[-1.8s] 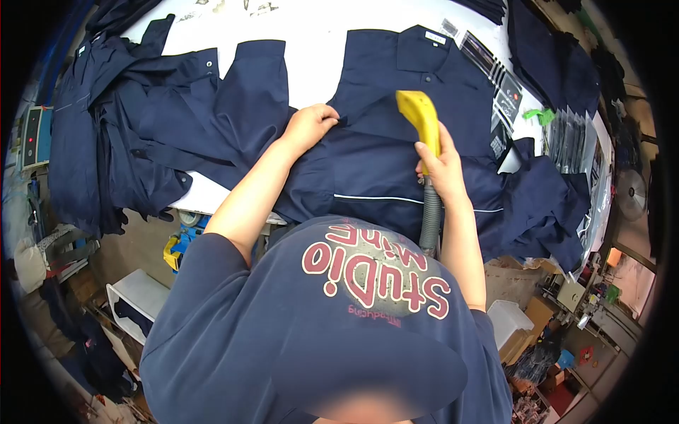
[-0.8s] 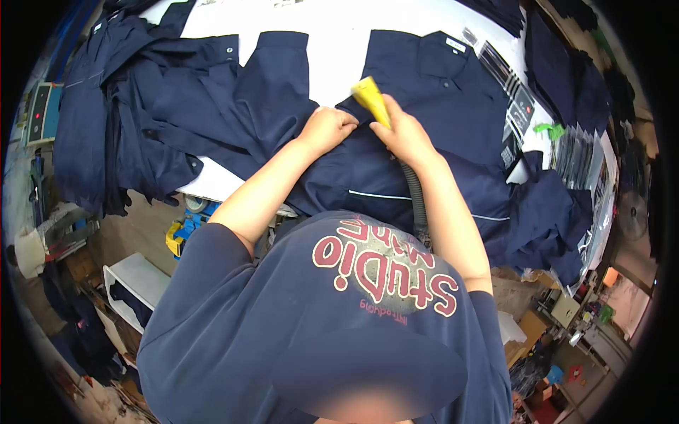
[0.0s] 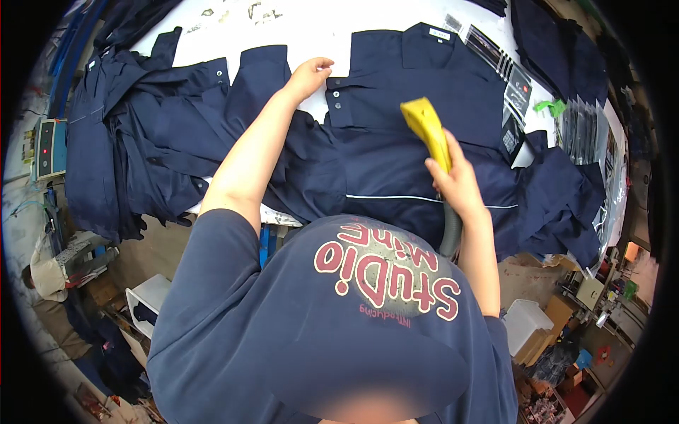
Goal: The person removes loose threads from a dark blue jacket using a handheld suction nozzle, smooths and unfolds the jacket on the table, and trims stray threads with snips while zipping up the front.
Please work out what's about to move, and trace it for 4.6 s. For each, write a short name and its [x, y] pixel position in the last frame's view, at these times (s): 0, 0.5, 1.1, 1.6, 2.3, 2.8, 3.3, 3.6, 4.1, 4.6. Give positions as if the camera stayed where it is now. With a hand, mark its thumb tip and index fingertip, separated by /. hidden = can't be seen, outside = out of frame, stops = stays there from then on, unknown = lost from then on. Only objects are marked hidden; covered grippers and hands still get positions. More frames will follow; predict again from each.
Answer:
yellow suction nozzle with grey hose: [430, 129] [397, 145] [429, 125] [385, 148] [423, 158] [421, 134] [414, 131] [418, 129] [409, 117] [404, 100]
dark blue collared jacket with white piping: [414, 119] [421, 122] [421, 122] [422, 124] [422, 121] stops
left hand: [331, 69]/[333, 64] [343, 83]/[341, 90] [350, 83]/[346, 91] [358, 93]/[353, 102] [358, 82]/[357, 72] [365, 99]/[378, 89] [363, 102]/[384, 94] [362, 102]/[379, 90] [370, 105]/[376, 82] [369, 104]/[374, 80]
right hand: [428, 163]/[442, 132] [402, 180]/[414, 142] [420, 163]/[441, 132] [394, 190]/[404, 148] [421, 192]/[439, 161] [420, 163]/[431, 136] [411, 157]/[426, 133] [413, 154]/[429, 129] [406, 139]/[419, 112] [400, 122]/[418, 101]

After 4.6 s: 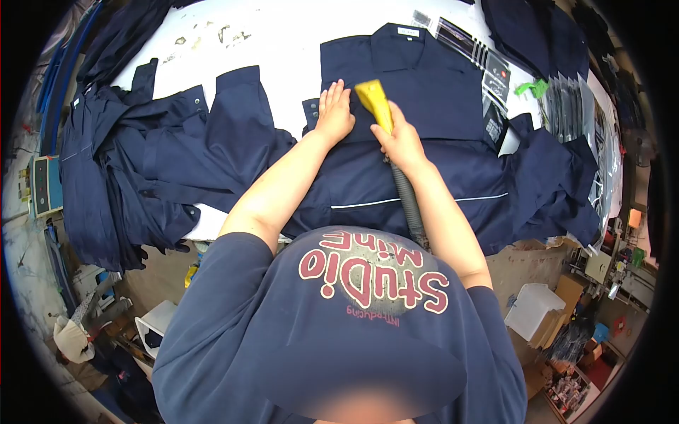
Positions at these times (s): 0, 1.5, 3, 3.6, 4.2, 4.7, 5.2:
yellow suction nozzle with grey hose: [377, 105] [423, 199] [521, 119] [522, 105] [503, 178] [458, 127] [452, 133]
dark blue collared jacket with white piping: [405, 122] [398, 136] [402, 127] [402, 127] [394, 135] stops
left hand: [345, 113]/[347, 89] [442, 183]/[447, 180] [404, 97]/[393, 93] [392, 110]/[379, 107] [349, 85]/[345, 77] [396, 134]/[408, 120] [396, 135]/[407, 120]
right hand: [375, 127]/[392, 104] [422, 222]/[424, 187] [510, 126]/[519, 119] [511, 110]/[522, 106] [494, 191]/[504, 181] [453, 137]/[464, 125] [450, 149]/[458, 132]

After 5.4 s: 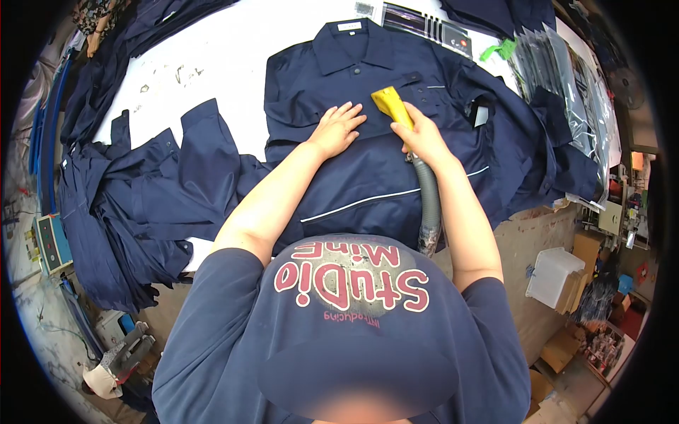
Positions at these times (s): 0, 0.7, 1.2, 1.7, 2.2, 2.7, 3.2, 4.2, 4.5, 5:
yellow suction nozzle with grey hose: [395, 109] [457, 103] [420, 95] [427, 90] [448, 110] [426, 116] [368, 133] [349, 149] [328, 166] [340, 157]
dark blue collared jacket with white piping: [369, 136] [372, 133] [373, 136] [373, 136] [375, 135] [352, 129] [330, 138] [330, 138] [330, 138] [344, 140]
loose white thread: hidden hidden hidden hidden hidden hidden [178, 153] [189, 137] [267, 131] [299, 167]
left hand: [356, 134]/[364, 117] [355, 134]/[363, 116] [378, 125]/[385, 103] [379, 125]/[385, 100] [397, 107]/[390, 84] [123, 130]/[120, 121] [150, 184]/[134, 178] [188, 139]/[192, 141] [263, 142]/[269, 141] [248, 161]/[251, 155]
right hand: [393, 126]/[401, 103] [445, 121]/[461, 107] [415, 109]/[426, 94] [419, 101]/[431, 88] [443, 129]/[452, 115] [422, 139]/[433, 120] [374, 157]/[379, 129] [360, 183]/[361, 146] [349, 209]/[345, 166] [352, 194]/[352, 157]

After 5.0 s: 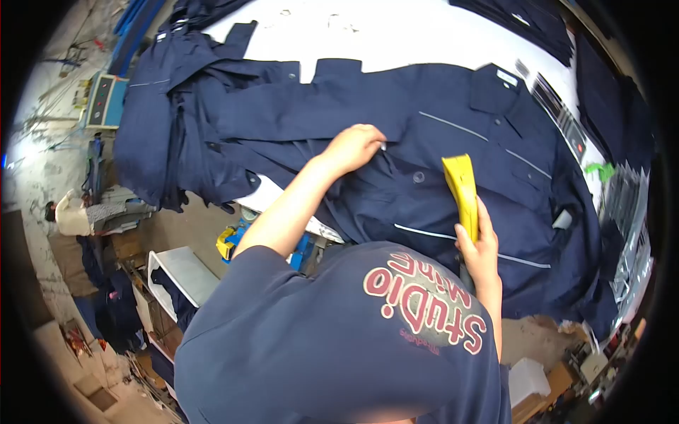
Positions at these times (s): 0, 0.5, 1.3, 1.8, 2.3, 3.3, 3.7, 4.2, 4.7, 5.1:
yellow suction nozzle with grey hose: [464, 193] [486, 188] [446, 198] [545, 227] [542, 232] [541, 212] [555, 201] [537, 168] [528, 112] [531, 96]
left hand: [376, 143]/[380, 139] [372, 150]/[374, 144] [380, 149]/[383, 139] [471, 169]/[480, 164] [513, 173]/[516, 162] [536, 170]/[529, 164] [500, 151]/[507, 138] [494, 162]/[505, 150] [506, 166]/[513, 149] unknown
right hand: [456, 230]/[472, 199] [480, 213]/[494, 191] [454, 228]/[460, 195] [537, 240]/[545, 235] [533, 242]/[542, 237] [534, 222]/[542, 215] [547, 211]/[555, 204] [531, 180]/[540, 168] [524, 119]/[527, 114] [530, 103]/[533, 97]

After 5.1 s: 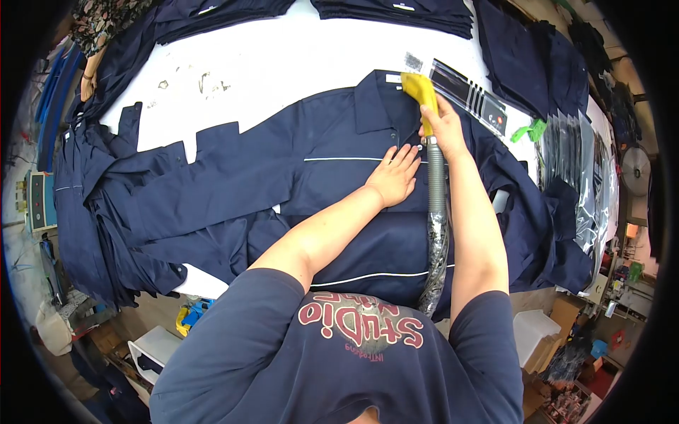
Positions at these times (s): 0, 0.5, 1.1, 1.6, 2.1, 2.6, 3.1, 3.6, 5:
yellow suction nozzle with grey hose: [423, 96] [401, 102] [411, 126] [437, 105] [424, 129] stops
right hand: [423, 106]/[427, 95] [400, 113]/[406, 95] [412, 143]/[418, 125] [431, 121]/[441, 105] [419, 150]/[432, 132] stops

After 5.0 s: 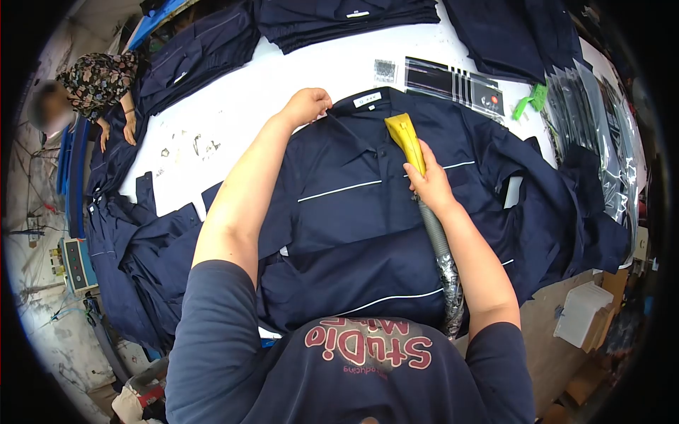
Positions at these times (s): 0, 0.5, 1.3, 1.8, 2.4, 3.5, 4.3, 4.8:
yellow suction nozzle with grey hose: [407, 141] [408, 141] [407, 142] [406, 142] [407, 143] [406, 142] [419, 139] [391, 147]
left hand: [329, 103]/[330, 108] [324, 105]/[326, 105] [332, 111]/[327, 111] [324, 112]/[314, 112] [326, 109]/[318, 113] [322, 109]/[310, 111] [339, 202]/[337, 203] [341, 204]/[338, 204]
right hand: [405, 167]/[418, 140] [406, 167]/[418, 141] [405, 167]/[417, 141] [405, 168]/[417, 141] [406, 168]/[417, 139] [407, 170]/[418, 141] [416, 171]/[428, 142] [394, 176]/[403, 144]

